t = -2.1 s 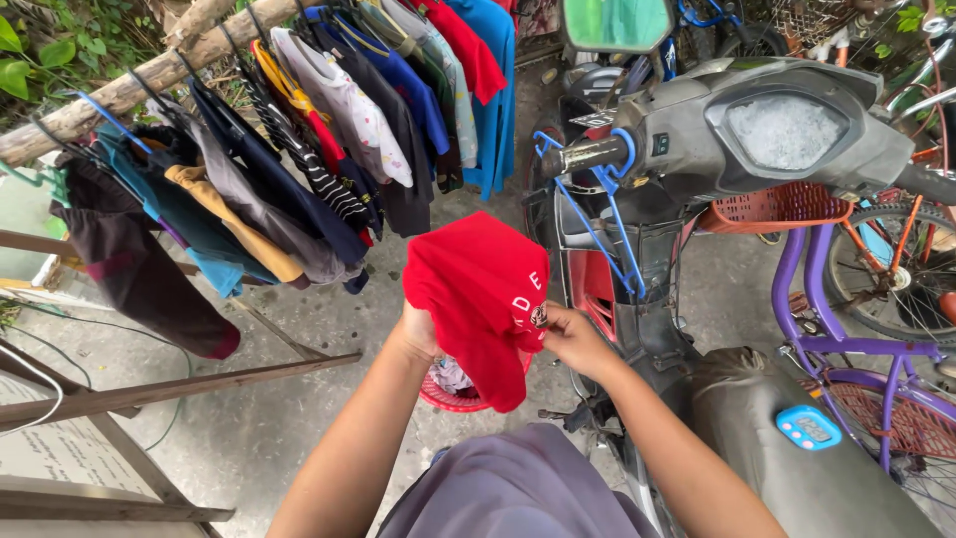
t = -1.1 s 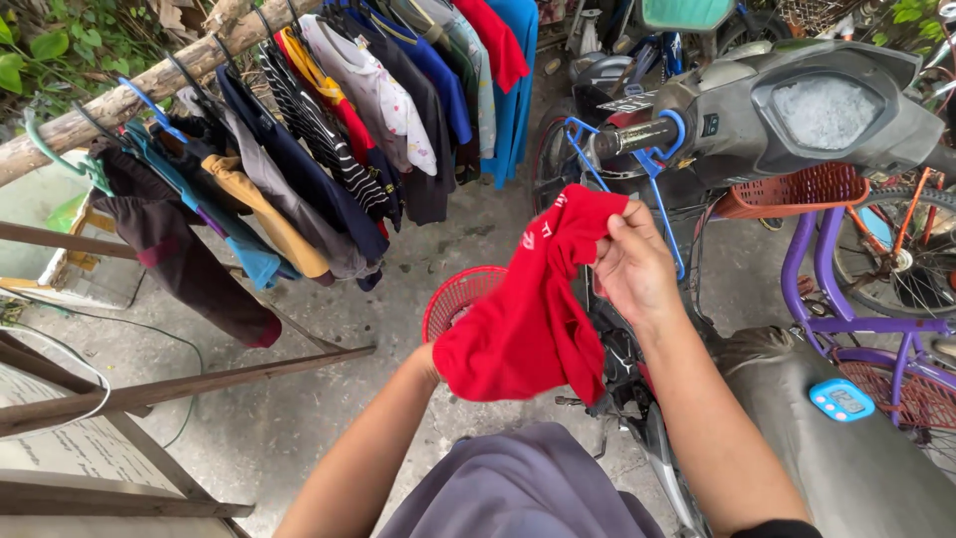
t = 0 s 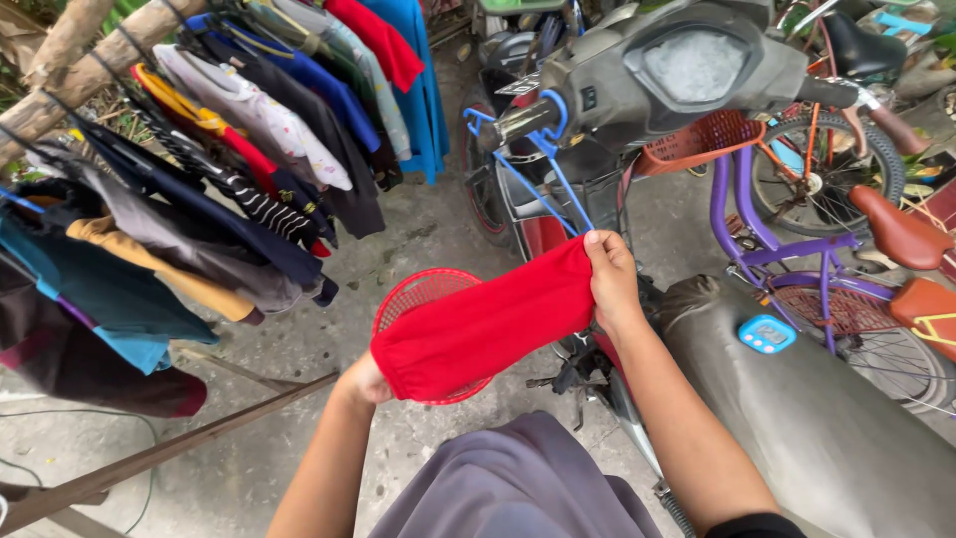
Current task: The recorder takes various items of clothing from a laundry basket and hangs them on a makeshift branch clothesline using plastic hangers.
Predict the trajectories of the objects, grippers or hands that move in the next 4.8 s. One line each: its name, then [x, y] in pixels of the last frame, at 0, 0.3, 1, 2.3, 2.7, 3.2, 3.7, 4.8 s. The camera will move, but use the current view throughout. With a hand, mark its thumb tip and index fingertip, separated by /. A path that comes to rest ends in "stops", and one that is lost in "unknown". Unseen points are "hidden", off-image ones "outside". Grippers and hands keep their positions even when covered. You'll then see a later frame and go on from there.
red printed T-shirt: [485, 326] [511, 306] [444, 265] [463, 254] [407, 242] [360, 270] [449, 286] [369, 243]
blue plastic hanger: [538, 161] [538, 161] [533, 153] [482, 224] [479, 159] [333, 162] [408, 200] [401, 165]
left hand: [412, 332]/[436, 325] [406, 289]/[430, 287] [429, 242]/[429, 239] [430, 202]/[422, 192] [429, 171]/[405, 167] [282, 180]/[261, 193] [378, 226]/[347, 223] [267, 228]/[250, 220]
right hand: [593, 234]/[584, 241] [631, 212]/[615, 214] [548, 200]/[551, 182] [512, 242]/[490, 242] [501, 248]/[485, 226] [490, 266]/[494, 260] [490, 246]/[470, 195] [433, 93]/[428, 122]

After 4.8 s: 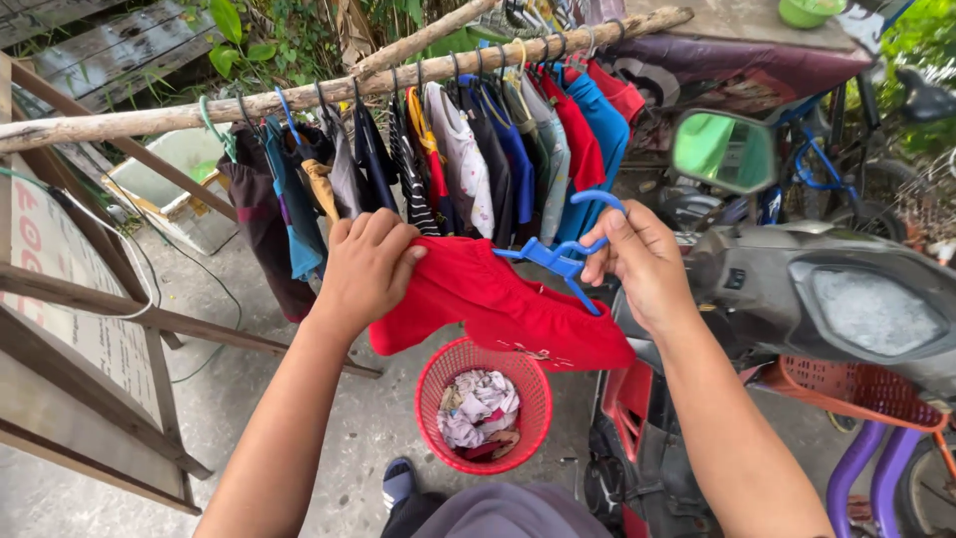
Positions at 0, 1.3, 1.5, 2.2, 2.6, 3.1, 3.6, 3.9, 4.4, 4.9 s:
red printed T-shirt: [493, 306] [369, 89] [334, 24] [312, 47] [370, 75] [414, 77] [414, 98] [416, 88] [411, 87] [415, 95]
blue plastic hanger: [556, 257] [417, 9] outside [403, 31] [456, 75] [497, 55] [499, 62] [493, 60] [496, 57] [491, 63]
left hand: [424, 252]/[416, 239] [373, 8]/[385, 5] outside [378, 31]/[385, 32] [437, 67]/[437, 72] [476, 58]/[480, 60] [472, 73]/[475, 72] [478, 69]/[476, 69] [468, 70]/[471, 67] [467, 91]/[472, 71]
right hand: [618, 215]/[599, 235] [482, 31]/[474, 14] [493, 40]/[487, 32] [461, 60]/[461, 55] [506, 59]/[509, 51] [510, 69]/[515, 63] [507, 67]/[513, 62] [506, 66]/[511, 61] stops

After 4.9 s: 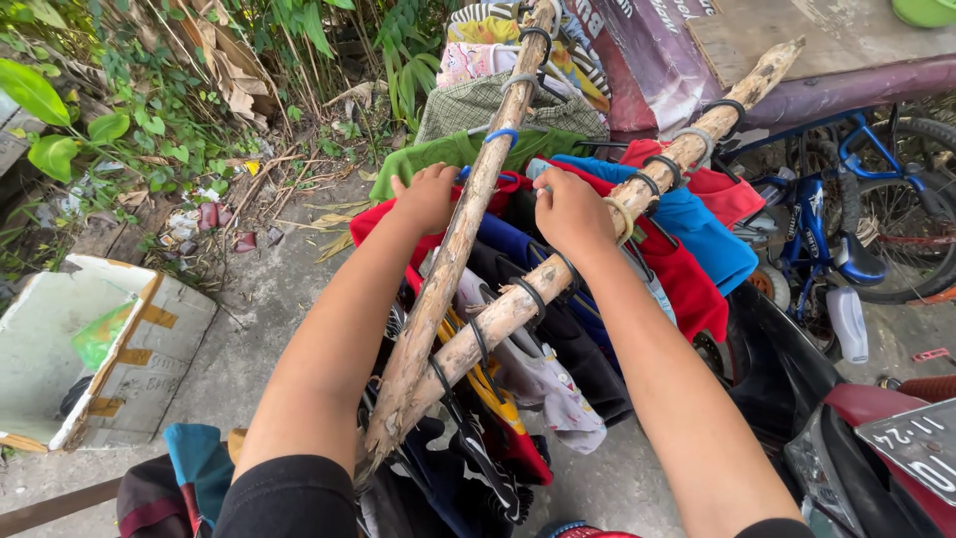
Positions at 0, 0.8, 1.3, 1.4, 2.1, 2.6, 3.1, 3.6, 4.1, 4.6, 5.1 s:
red printed T-shirt: [376, 224] [391, 186] stops
left hand: [457, 208]/[456, 173] [448, 226]/[463, 185] [647, 440]/[683, 397] [678, 496]/[716, 455] outside outside outside outside outside outside outside
right hand: [544, 192]/[543, 185] [594, 313]/[607, 281] outside/[755, 515] outside outside outside outside outside outside outside outside

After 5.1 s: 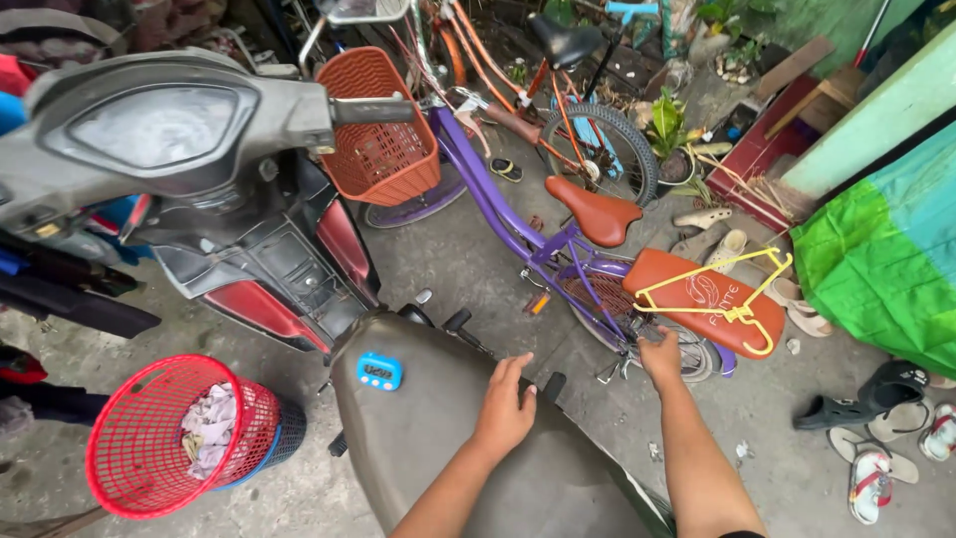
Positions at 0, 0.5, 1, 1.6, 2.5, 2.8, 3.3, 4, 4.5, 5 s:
yellow plastic hanger: [724, 294] [724, 294] [747, 318] [737, 315] [691, 247] [573, 265] [273, 312] [30, 490] [67, 282] [97, 257]
left hand: [531, 388]/[529, 354] [525, 373]/[508, 332] [525, 373]/[510, 334] [526, 367]/[514, 333] [568, 331]/[544, 287] [470, 325]/[478, 317] [131, 396]/[178, 400] outside outside outside
right hand: [638, 339]/[660, 329] [635, 340]/[682, 327] [634, 333]/[677, 320] [669, 329]/[697, 332] [560, 302]/[566, 287] [469, 366]/[470, 354] [242, 435]/[205, 412] [38, 529]/[13, 510] [73, 344]/[60, 314] [98, 332]/[84, 292]

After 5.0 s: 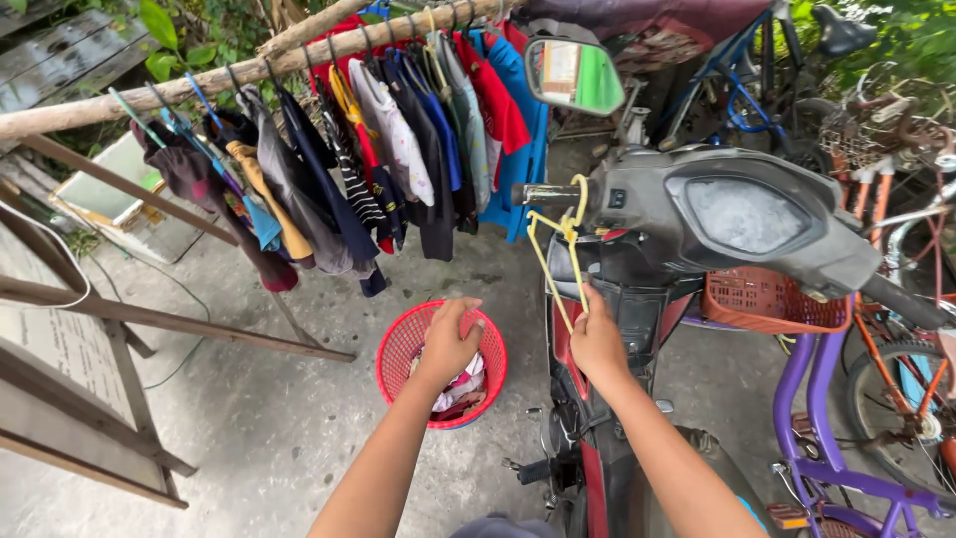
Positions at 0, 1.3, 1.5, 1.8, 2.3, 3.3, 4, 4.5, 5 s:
yellow plastic hanger: [565, 247] [542, 251] stops
beige shorts: [412, 374] [412, 374] [412, 374] [412, 374] [416, 415] [421, 376] [410, 331] [417, 317] [434, 282]
left hand: [480, 321]/[475, 301] [375, 400]/[381, 381] [386, 397]/[391, 380] [386, 393]/[391, 377] [383, 390]/[388, 374] [409, 393]/[405, 364] [360, 323]/[360, 329] [346, 286]/[360, 274] [341, 268]/[348, 240]
right hand: [581, 315]/[588, 282] [452, 428]/[449, 417] [456, 423]/[451, 415] [448, 419]/[449, 408] [423, 429]/[424, 429] [414, 369]/[402, 352] [434, 308]/[422, 306] [454, 320]/[436, 286] [481, 291]/[467, 262]

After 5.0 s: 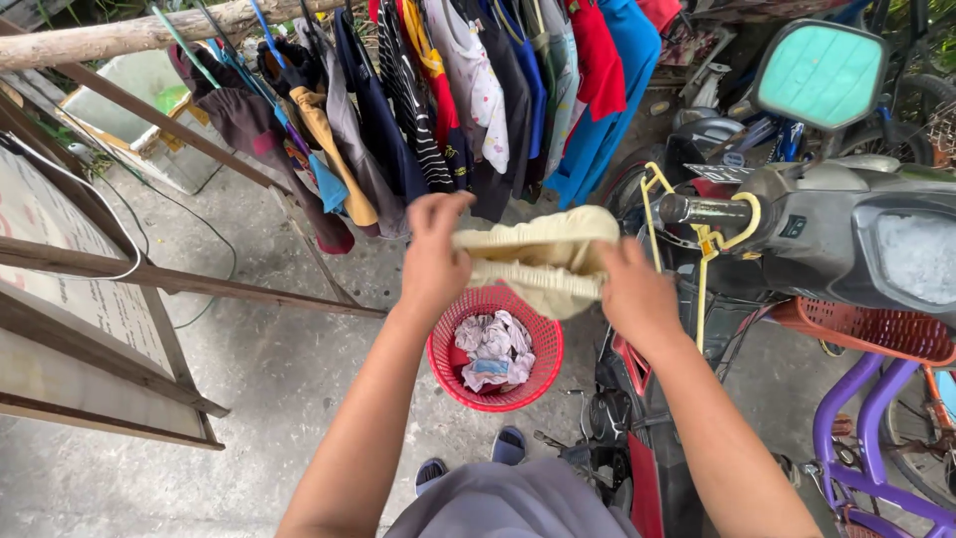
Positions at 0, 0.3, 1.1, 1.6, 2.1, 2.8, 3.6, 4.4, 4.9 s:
yellow plastic hanger: [695, 242] [695, 242] [695, 242] [695, 242] [695, 242] [671, 239] [659, 263] [648, 267] [667, 268]
beige shorts: [538, 262] [557, 286] [543, 306] [595, 350] [655, 325] [617, 266] [543, 255] [603, 227] [606, 279]
left hand: [453, 247]/[464, 213] [485, 265]/[499, 257] [492, 288]/[484, 255] [528, 389]/[559, 344] [544, 320]/[572, 286] [531, 290]/[550, 251] [498, 233]/[508, 211] [605, 265]/[656, 211] [611, 251]/[611, 234]
right hand: [612, 284]/[596, 247] [615, 284]/[590, 261] [587, 310]/[578, 299] [628, 302]/[625, 275] [642, 301]/[648, 279] [672, 247]/[674, 237] [664, 275]/[661, 260] [646, 276]/[641, 262] [664, 271]/[656, 271]

